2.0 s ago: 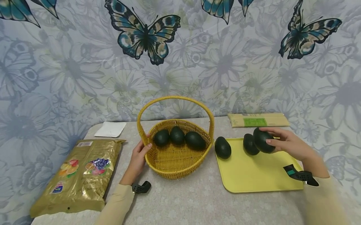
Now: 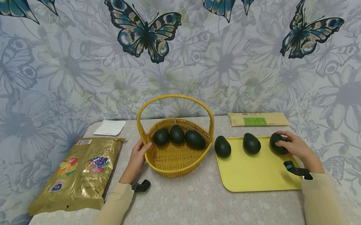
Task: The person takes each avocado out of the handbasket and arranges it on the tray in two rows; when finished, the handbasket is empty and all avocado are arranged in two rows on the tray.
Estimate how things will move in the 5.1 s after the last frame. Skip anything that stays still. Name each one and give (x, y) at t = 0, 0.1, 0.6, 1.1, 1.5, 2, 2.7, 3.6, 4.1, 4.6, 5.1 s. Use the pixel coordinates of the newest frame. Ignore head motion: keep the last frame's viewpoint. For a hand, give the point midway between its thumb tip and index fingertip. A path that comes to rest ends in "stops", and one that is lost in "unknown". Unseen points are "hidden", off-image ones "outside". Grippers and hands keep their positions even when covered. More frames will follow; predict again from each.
right hand: (271, 136) (271, 136) (277, 137) (279, 134) (280, 134) (277, 129) (239, 136) (184, 146) (180, 143) stops

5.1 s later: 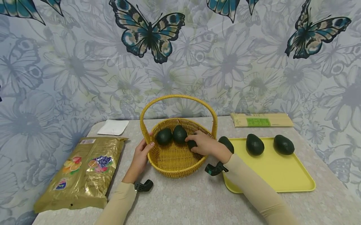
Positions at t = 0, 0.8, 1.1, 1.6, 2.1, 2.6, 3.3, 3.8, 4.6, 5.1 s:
dark green avocado: (195, 142) (194, 143) (196, 145) (203, 148) (221, 156) (230, 165) (233, 174) stops
right hand: (184, 146) (182, 144) (184, 143) (192, 145) (212, 153) (221, 161) (222, 169) (223, 166) (225, 165) (226, 164)

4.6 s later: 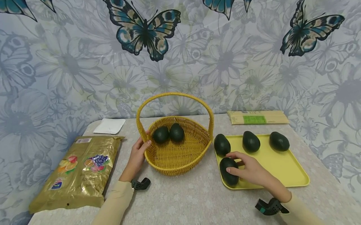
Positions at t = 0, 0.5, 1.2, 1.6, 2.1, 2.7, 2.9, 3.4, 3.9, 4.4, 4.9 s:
dark green avocado: (230, 171) (231, 174) (238, 171) (236, 172) (230, 173) stops
right hand: (221, 162) (223, 162) (228, 159) (228, 162) (223, 162) (228, 157) (229, 155) (213, 144) (179, 134) (170, 128) (168, 128)

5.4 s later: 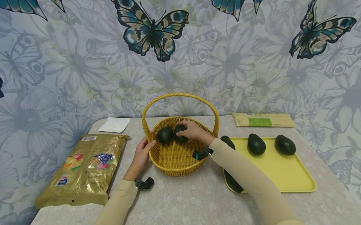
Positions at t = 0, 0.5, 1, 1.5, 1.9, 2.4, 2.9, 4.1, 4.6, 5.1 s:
dark green avocado: (181, 134) (181, 134) (183, 131) (190, 138) (215, 151) (248, 157) (266, 168) (276, 172) stops
right hand: (172, 129) (172, 129) (173, 127) (181, 134) (206, 145) (238, 151) (255, 162) (266, 165) (267, 161) (266, 155)

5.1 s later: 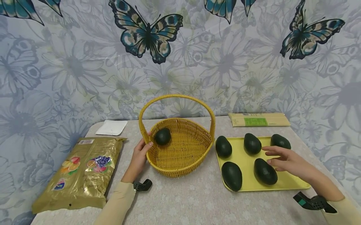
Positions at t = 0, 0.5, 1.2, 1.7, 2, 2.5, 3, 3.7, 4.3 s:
right hand: (259, 154) (226, 143) (173, 135) (161, 126) (160, 126) (159, 129) (158, 129) (153, 135) (154, 138)

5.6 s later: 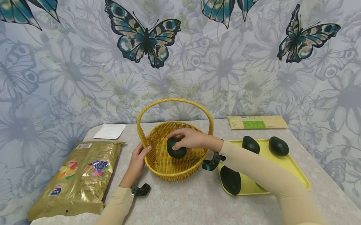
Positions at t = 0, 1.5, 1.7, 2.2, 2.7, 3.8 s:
dark green avocado: (177, 147) (255, 156) (266, 156) (283, 162) (267, 163) (270, 165)
right hand: (165, 143) (246, 148) (257, 148) (275, 152) (278, 154) (263, 161)

